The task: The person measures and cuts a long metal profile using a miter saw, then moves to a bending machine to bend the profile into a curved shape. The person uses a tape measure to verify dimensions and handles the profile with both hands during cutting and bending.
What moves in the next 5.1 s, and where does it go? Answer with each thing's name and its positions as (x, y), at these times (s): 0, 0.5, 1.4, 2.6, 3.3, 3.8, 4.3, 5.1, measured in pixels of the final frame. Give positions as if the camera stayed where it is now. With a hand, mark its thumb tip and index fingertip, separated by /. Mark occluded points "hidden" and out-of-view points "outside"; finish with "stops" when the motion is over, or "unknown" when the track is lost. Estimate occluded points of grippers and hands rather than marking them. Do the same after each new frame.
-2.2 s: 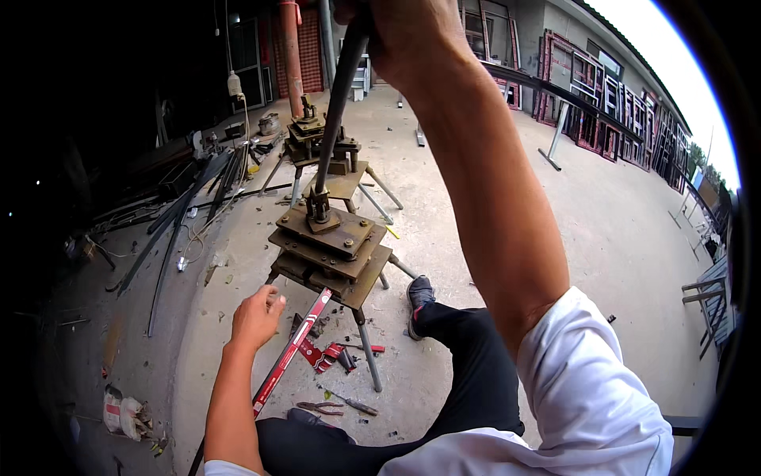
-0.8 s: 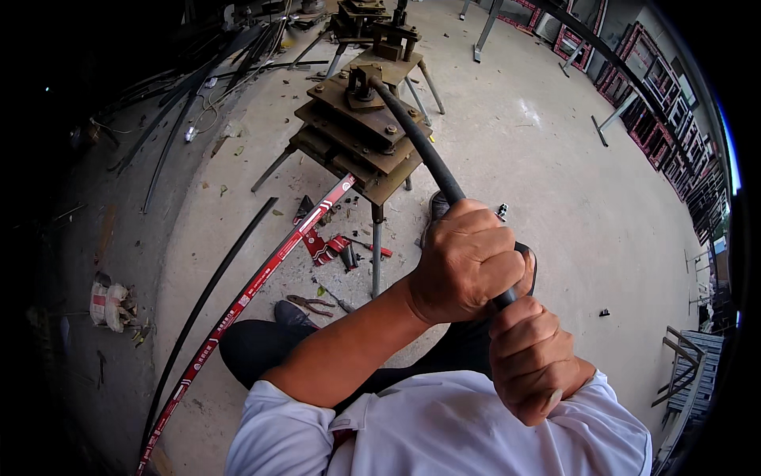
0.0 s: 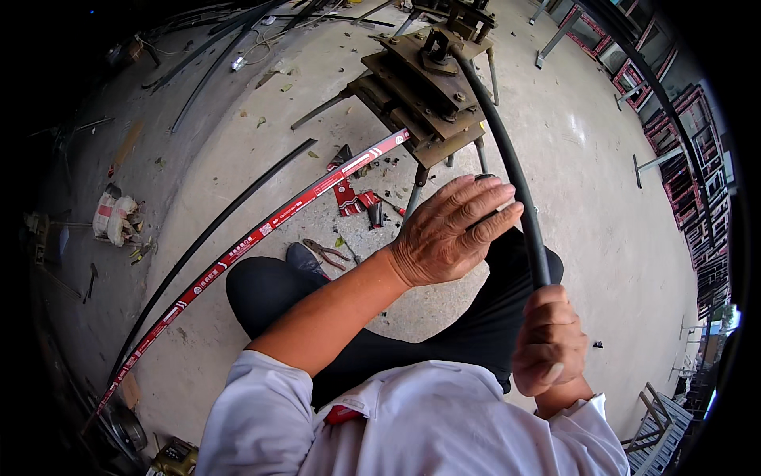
dark metal press lever: (512, 169) outside hidden (467, 9) (467, 9) hidden hidden hidden
long metal profile with red printed film: (220, 267) (221, 266) (164, 314) (161, 248) (151, 131) (175, 238) (207, 215) (247, 241)
left hand: (479, 227)/(508, 206) (281, 206)/(272, 203) (176, 296)/(185, 294) (28, 286)/(38, 282) (144, 280)/(138, 289) (157, 314)/(148, 310) (169, 304)/(163, 297) (186, 306)/(186, 300)
right hand: (544, 354)/(523, 354) outside (354, 180)/(348, 169) (282, 200)/(283, 178) (257, 77)/(263, 82) (360, 52)/(348, 59) (294, 108)/(286, 116) (349, 143)/(343, 159)

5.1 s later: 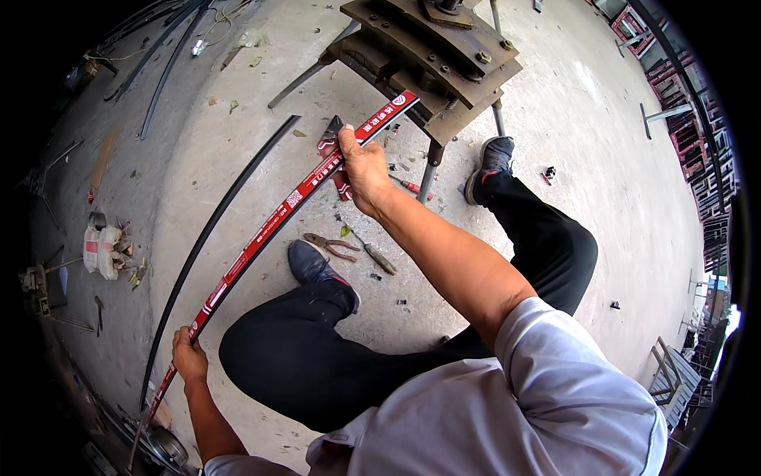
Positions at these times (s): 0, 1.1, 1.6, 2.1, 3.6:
long metal profile with red printed film: (238, 267) (253, 247) (256, 255) (260, 263) (246, 259)
left hand: (193, 339)/(191, 333) (194, 341)/(192, 334) (203, 355)/(201, 350) (205, 373)/(206, 372) (204, 329)/(199, 337)

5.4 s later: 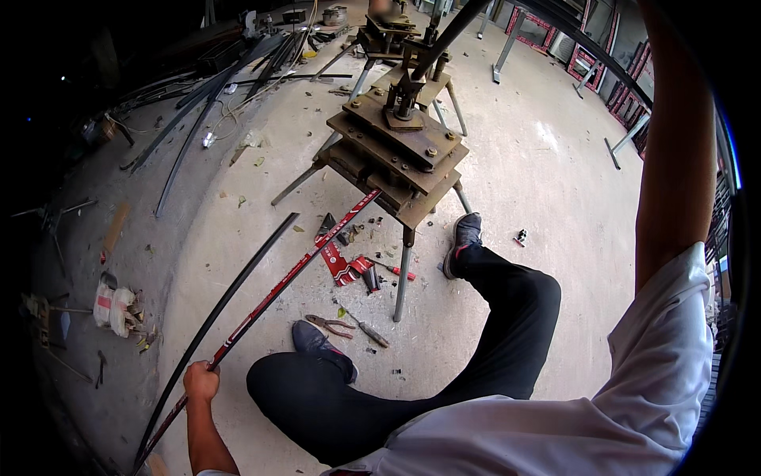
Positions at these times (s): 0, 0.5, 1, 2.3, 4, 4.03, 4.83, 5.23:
dark metal press lever: hidden hidden hidden (452, 199) hidden hidden (519, 20) (519, 20)
long metal profile with red printed film: (240, 331) (231, 335) (239, 315) (234, 357) (185, 375) (181, 379) (228, 348) (235, 339)
long black metal profile: (204, 326) (204, 326) (204, 326) (204, 326) (204, 326) (204, 326) (212, 329) (233, 326)
left hand: (215, 367)/(212, 372) (234, 345)/(228, 349) (281, 293)/(268, 296) (523, 357)/(507, 348) (235, 358)/(220, 360) (230, 363)/(216, 365) (223, 321)/(210, 310) (226, 330)/(220, 322)

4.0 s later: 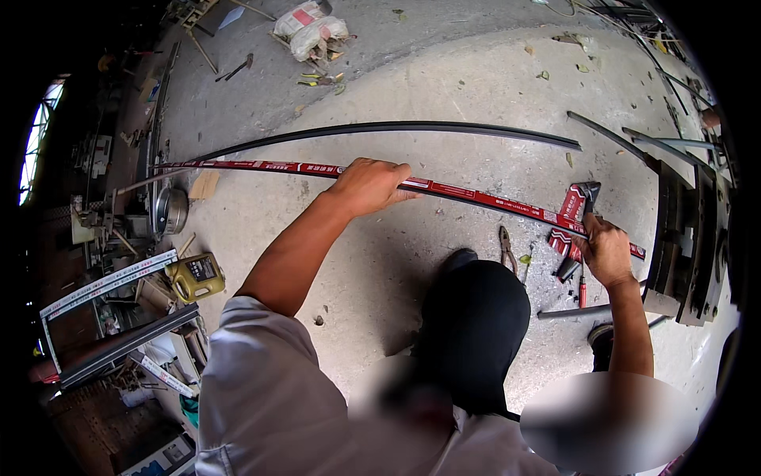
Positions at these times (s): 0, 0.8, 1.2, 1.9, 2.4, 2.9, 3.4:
long metal profile with red printed film: (366, 177) (433, 184) (456, 190) (463, 221) (435, 305) outside (635, 435)
long black metal profile: (363, 126) (404, 126) (427, 144) (441, 195) (421, 200) (606, 337) (629, 347)
left hand: (416, 197)/(397, 182) (426, 138)/(423, 118) (421, 149)/(422, 137) (384, 165)/(363, 174) (252, 179)/(275, 161) (254, 124)/(272, 131) (608, 273)/(613, 286)
right hand: (576, 238)/(588, 227) (522, 234)/(526, 230) (520, 236)/(523, 231) (546, 244)/(552, 229) (628, 323)/(638, 325) (670, 429)/(673, 437) (636, 403)/(641, 408)

